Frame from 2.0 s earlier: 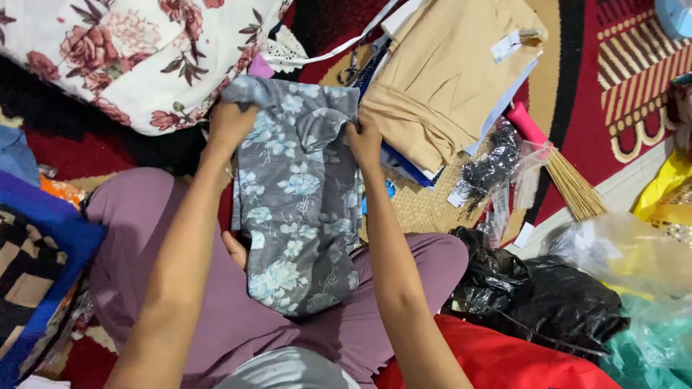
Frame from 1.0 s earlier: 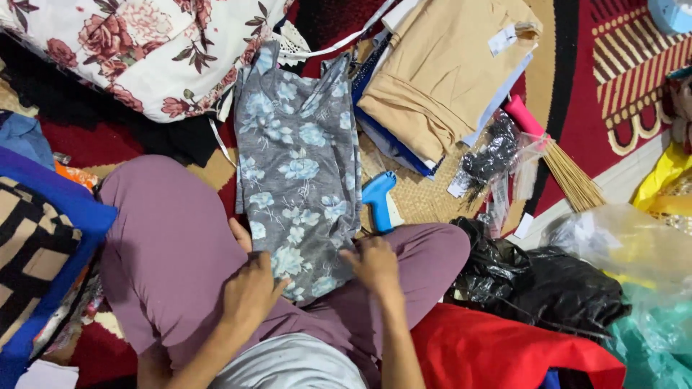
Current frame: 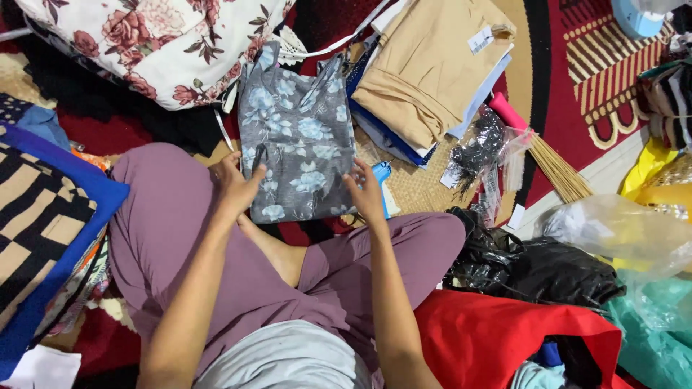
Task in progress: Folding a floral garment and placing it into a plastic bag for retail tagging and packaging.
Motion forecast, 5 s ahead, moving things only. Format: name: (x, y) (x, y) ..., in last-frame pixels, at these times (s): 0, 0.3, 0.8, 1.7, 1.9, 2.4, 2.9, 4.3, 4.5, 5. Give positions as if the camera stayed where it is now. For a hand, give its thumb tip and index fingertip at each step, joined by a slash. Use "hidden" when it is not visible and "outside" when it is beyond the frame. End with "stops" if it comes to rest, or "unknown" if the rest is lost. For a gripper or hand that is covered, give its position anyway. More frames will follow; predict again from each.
white barcode price tag: (451, 175) (451, 175) (451, 175) (454, 173) (455, 172) (418, 182) (315, 173) stops
clear bag of black loop fasteners: (479, 146) (479, 146) (479, 146) (479, 146) (479, 146) (479, 146) (479, 146) (442, 133) (312, 160) (241, 154)
left hand: (264, 166)/(237, 155) (270, 182)/(245, 163) (261, 182)/(236, 149) (265, 168)/(262, 152) (268, 170)/(267, 155) (274, 169)/(277, 158) (278, 177)/(284, 169) (340, 179)/(343, 165) (321, 161)/(311, 179) (256, 164)/(240, 161)
right hand: (345, 175)/(356, 159) (334, 172)/(356, 155) (427, 187)/(435, 179) (458, 182)/(459, 183) (462, 186)/(458, 184) (418, 175)/(413, 172) (356, 168)/(363, 168) (471, 157)/(478, 160) (364, 170)/(370, 160) (347, 183)/(351, 171)

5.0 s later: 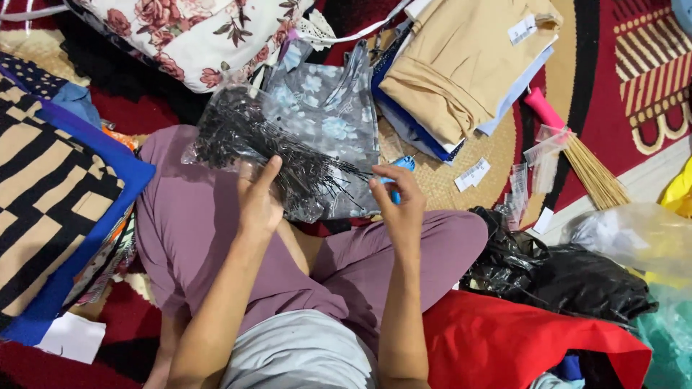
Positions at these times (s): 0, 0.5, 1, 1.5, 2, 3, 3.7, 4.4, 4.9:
clear bag of black loop fasteners: (265, 146) (263, 146) (264, 144) (253, 146) (262, 146) (268, 146) (258, 147) (249, 146) (228, 142)
single black loop fastener: hidden hidden hidden hidden hidden hidden hidden (359, 175) (377, 197)
left hand: (279, 157)/(263, 152) (277, 162)/(262, 153) (275, 158)/(261, 152) (259, 150)/(254, 149) (265, 149)/(268, 149) (269, 154)/(269, 153) (269, 158)/(259, 155) (266, 169)/(250, 165) (244, 165)/(231, 167)
right hand: (370, 181)/(374, 168) (371, 178)/(371, 172) (389, 176)/(388, 182) (404, 187)/(401, 193) (413, 188)/(411, 195) (357, 188)/(360, 193) (360, 196)/(359, 193) (369, 173)/(366, 178) (392, 192)/(388, 191)

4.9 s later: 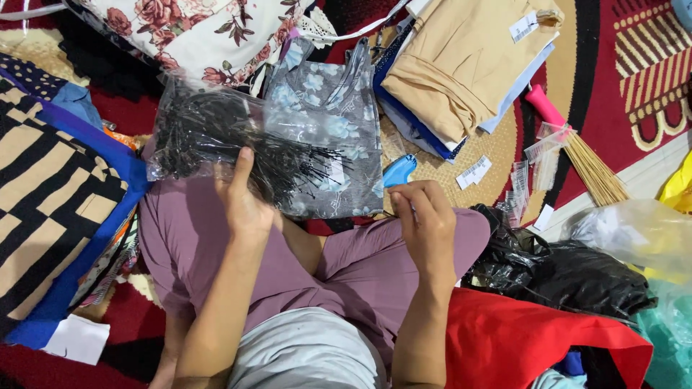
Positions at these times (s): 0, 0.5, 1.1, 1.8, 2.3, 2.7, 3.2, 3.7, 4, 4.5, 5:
white barcode price tag: (335, 170) (335, 170) (335, 170) (335, 170) (335, 170) (338, 173) (322, 147) (358, 171) (356, 168) (347, 171) (350, 172)
clear bag of black loop fasteners: (229, 140) (220, 141) (390, 202) (501, 149) stops
blue tagging gun: (399, 174) (399, 174) (399, 174) (399, 174) (399, 174) (401, 176) (418, 208) (388, 225) (387, 228) (384, 237) (382, 239)
single black loop fastener: (381, 194) (409, 197) hidden hidden hidden hidden hidden hidden hidden hidden hidden
left hand: (247, 164)/(233, 166) (234, 144)/(224, 144) (402, 207)/(392, 196) (321, 173)/(321, 159) (331, 166)/(335, 150) (333, 167)/(336, 157) (319, 161)/(311, 156) (342, 191)/(339, 150) (340, 184)/(338, 153) (336, 173)/(332, 159) (340, 168)/(330, 171)
right hand: (396, 190)/(391, 189) (425, 190)/(416, 191) (423, 225)/(418, 229) (482, 174)/(481, 176) (364, 166)/(366, 158) (395, 192)/(412, 180) (386, 185)/(397, 178) (364, 221)/(372, 200) (353, 223)/(361, 199) (345, 235)/(342, 213) (346, 233)/(336, 222)

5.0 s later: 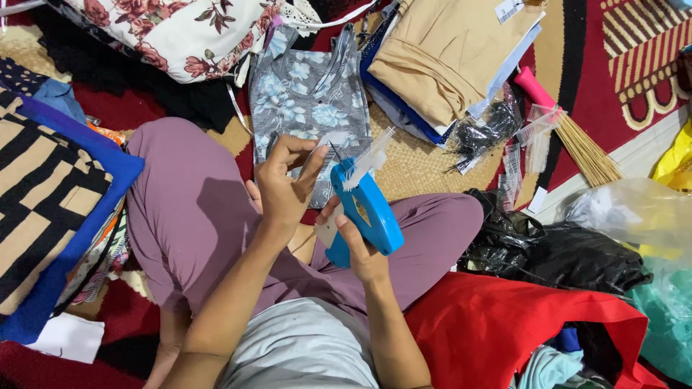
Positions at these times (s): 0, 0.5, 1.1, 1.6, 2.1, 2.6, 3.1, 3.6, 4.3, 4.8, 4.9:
white barcode price tag: (330, 146) (333, 155) (308, 150) (292, 146) (305, 153) (309, 160) (320, 154) (347, 161) (355, 169) (361, 167) (362, 167)
blue tagging gun: (363, 211) (369, 216) (352, 204) (412, 158) (400, 157) stops
single black loop fastener: hidden hidden hidden hidden hidden (343, 158) (359, 156) (359, 170) (358, 175) stops
left hand: (324, 147)/(314, 151) (332, 155)/(334, 161) (329, 169)/(328, 157) (286, 137)/(284, 140) (297, 143)/(292, 152) (302, 152)/(294, 161) (314, 147)/(312, 148) (339, 167)/(333, 161) (346, 178)/(339, 176) (350, 177)/(342, 177) (350, 178)/(343, 180)
right hand: (332, 213)/(322, 203) (353, 219)/(338, 208) (340, 214)/(350, 196) (404, 180)/(422, 162) (400, 180)/(415, 156) (345, 155)/(348, 149) (368, 153)/(368, 154) (364, 173)/(373, 183) (359, 176)/(369, 187) stops

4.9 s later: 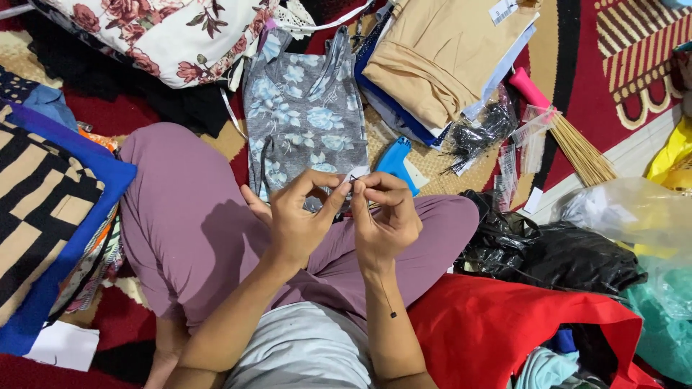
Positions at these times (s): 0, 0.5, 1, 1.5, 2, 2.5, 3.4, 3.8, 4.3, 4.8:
white barcode price tag: (356, 175) (356, 174) (361, 196) (350, 213) (351, 215) (355, 212) (328, 206) (318, 171) (318, 170) (315, 164)
single black loop fastener: (356, 183) (352, 181) (363, 186) (361, 187) hidden hidden (315, 179) (315, 161) (309, 136) (306, 132)
left hand: (345, 183)/(338, 185) (346, 184)/(337, 188) (356, 190)/(358, 185) (353, 192)/(357, 183) (350, 198)/(360, 191) (334, 184)/(352, 180) (296, 158)/(292, 149) (312, 153)/(309, 138) (304, 125)/(304, 113) (306, 121)/(303, 108)
right hand: (358, 181)/(367, 196) (356, 178)/(366, 194) (365, 182)/(374, 188) (359, 193)/(372, 197) (353, 199)/(367, 187) (360, 194)/(362, 195) (331, 196)/(331, 173) (311, 174)/(312, 167) (311, 147)/(316, 139) (397, 178)/(413, 158)

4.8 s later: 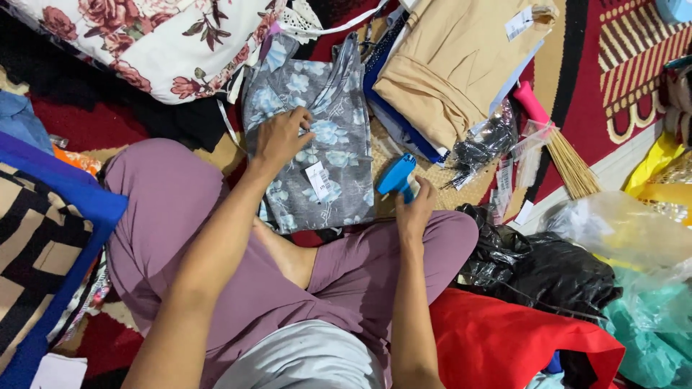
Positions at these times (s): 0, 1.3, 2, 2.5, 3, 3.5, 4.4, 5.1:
blue tagging gun: (398, 177) (339, 161) (326, 156) (328, 152) (327, 152) (325, 150) (329, 150) (333, 153)
left hand: (310, 134)/(307, 121) (302, 120)/(302, 114) (302, 124)/(299, 114) (300, 122)/(300, 116) (303, 123)/(303, 118) stops
right hand: (401, 195)/(418, 176) (318, 158)/(319, 153) (310, 156)/(308, 154) (313, 153)/(308, 154) (312, 152)/(308, 154) (312, 156)/(307, 154) (311, 151)/(309, 156) (307, 150)/(313, 155)

